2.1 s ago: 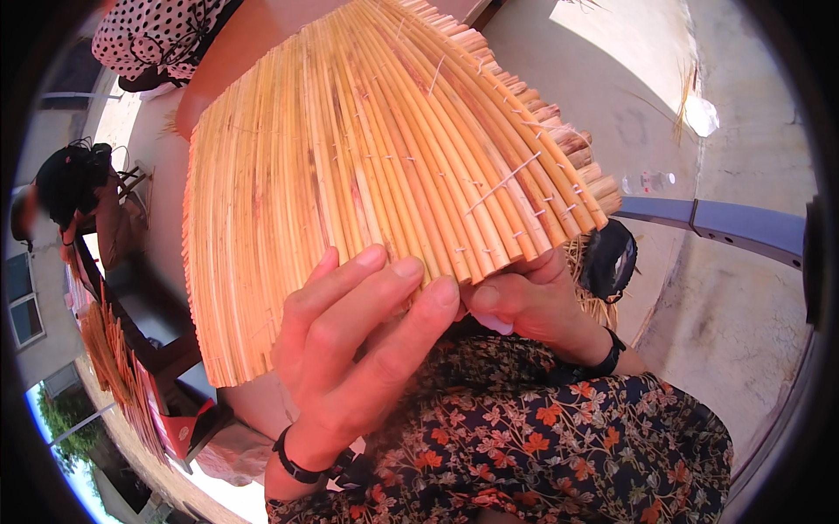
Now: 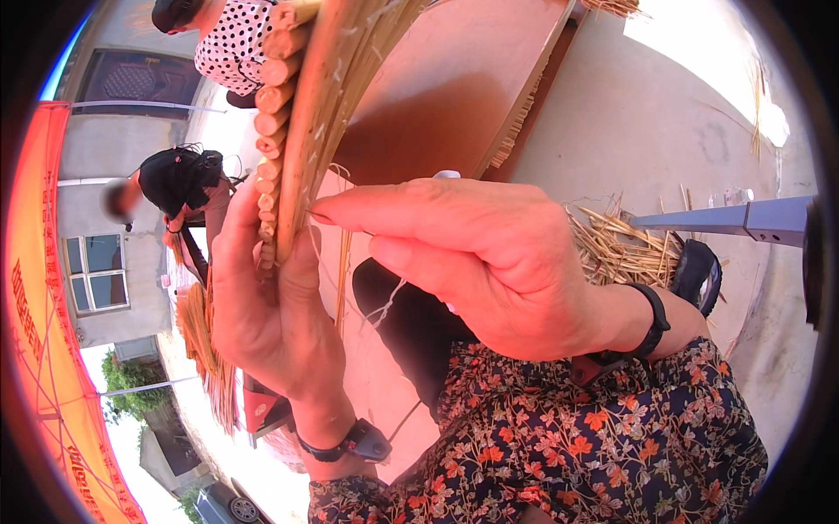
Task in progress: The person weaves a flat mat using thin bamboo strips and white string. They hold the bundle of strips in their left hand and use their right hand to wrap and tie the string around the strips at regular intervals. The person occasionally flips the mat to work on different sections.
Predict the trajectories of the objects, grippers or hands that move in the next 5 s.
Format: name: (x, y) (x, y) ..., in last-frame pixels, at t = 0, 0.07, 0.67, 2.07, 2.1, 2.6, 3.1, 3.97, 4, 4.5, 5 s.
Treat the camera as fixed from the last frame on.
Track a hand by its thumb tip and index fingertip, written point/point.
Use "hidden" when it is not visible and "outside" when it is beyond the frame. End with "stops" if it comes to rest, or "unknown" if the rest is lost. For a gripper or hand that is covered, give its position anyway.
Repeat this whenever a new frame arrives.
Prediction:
bamboo strip mat: (315, 98) (310, 98) (321, 92) (445, 159) (447, 160) (465, 179) (474, 182) (472, 190) stops
white string: (380, 312) (380, 311) (375, 286) (465, 362) (467, 365) (480, 351) (489, 355) (490, 359) (491, 359) (492, 352) (488, 360)
small lavender-handled tool: (447, 176) (443, 172) hidden (536, 303) (536, 299) (560, 309) (570, 303) (576, 309) (577, 310) (584, 307) (576, 308)
left hand: (299, 227)/(243, 184) (296, 226)/(241, 183) (301, 224)/(240, 177) (473, 252)/(479, 218) (478, 253)/(485, 220) (508, 283)/(525, 260) (519, 300)/(534, 269) (515, 304)/(531, 278) (514, 304)/(531, 277) (511, 303)/(530, 276) (509, 310)/(526, 285)
right hand: (388, 243)/(330, 203) (384, 246)/(323, 206) (378, 233)/(324, 200) (522, 260)/(496, 247) (526, 258)/(499, 246) (551, 266)/(529, 262) (557, 256)/(536, 255) (566, 277)/(537, 276) (567, 277)/(536, 276) (566, 267)/(542, 258) (558, 277)/(537, 261)

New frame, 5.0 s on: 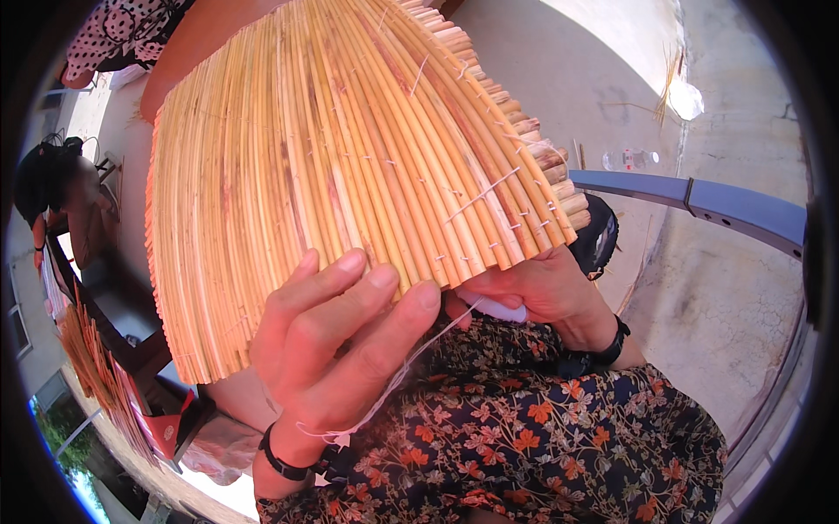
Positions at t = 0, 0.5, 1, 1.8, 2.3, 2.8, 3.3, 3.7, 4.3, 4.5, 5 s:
bamboo strip mat: (338, 164) (339, 163) (339, 163) (334, 165) (336, 166) (333, 168) (331, 168) (331, 166) (317, 165) (319, 173) (324, 167)
white string: (392, 386) (387, 391) (386, 391) (380, 396) (340, 437) hidden hidden hidden (407, 275) (411, 273) hidden
small lavender-handled tool: (496, 308) (492, 310) (483, 319) (490, 321) (480, 318) (475, 313) (472, 313) (471, 312) (452, 293) (450, 292) (454, 280)
left hand: (405, 318)/(431, 292) (409, 317)/(430, 290) (408, 320)/(428, 288) (401, 320)/(422, 291) (404, 323)/(426, 291) (401, 318)/(424, 287) (399, 317)/(424, 286) (397, 316)/(424, 284) (394, 318)/(402, 298) (443, 381)/(447, 364) (401, 251)/(427, 261)
right hand: (468, 270)/(435, 249) (460, 274)/(431, 250) (461, 281)/(430, 265) (458, 283)/(431, 275) (451, 279)/(429, 269) (448, 275)/(431, 270) (449, 268)/(437, 272) (446, 270)/(434, 272) (428, 249)/(418, 266) (429, 253)/(422, 271) (433, 243)/(422, 258)

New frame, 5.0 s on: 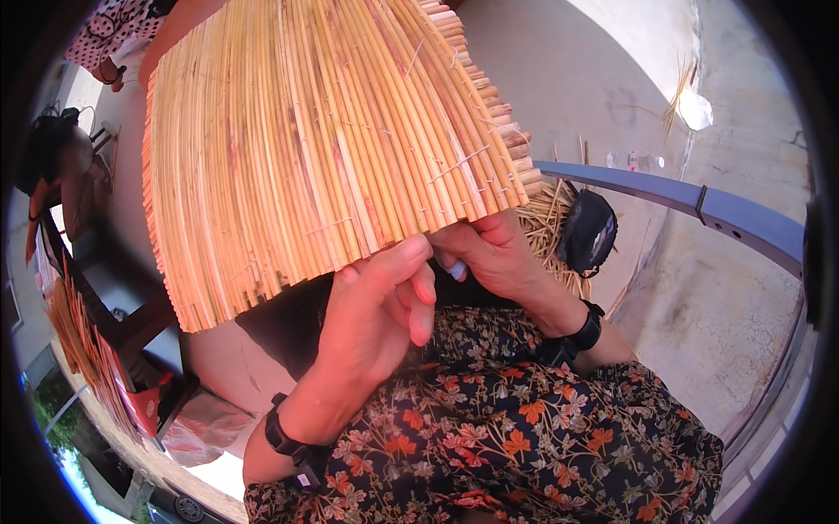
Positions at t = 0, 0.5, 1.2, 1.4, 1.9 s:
bamboo strip mat: (324, 138) (325, 128) (320, 123) (314, 118) (305, 119)
small lavender-handled tool: (454, 267) (450, 251) (438, 242) (436, 235) (430, 231)
left hand: (400, 233)/(427, 246) (395, 211)/(417, 229) (382, 205)/(403, 225) (376, 200)/(396, 219) (374, 196)/(383, 199)
right hand: (434, 226)/(421, 242) (432, 210)/(417, 220) (422, 202)/(410, 209) (416, 193)/(404, 202) (410, 192)/(394, 200)

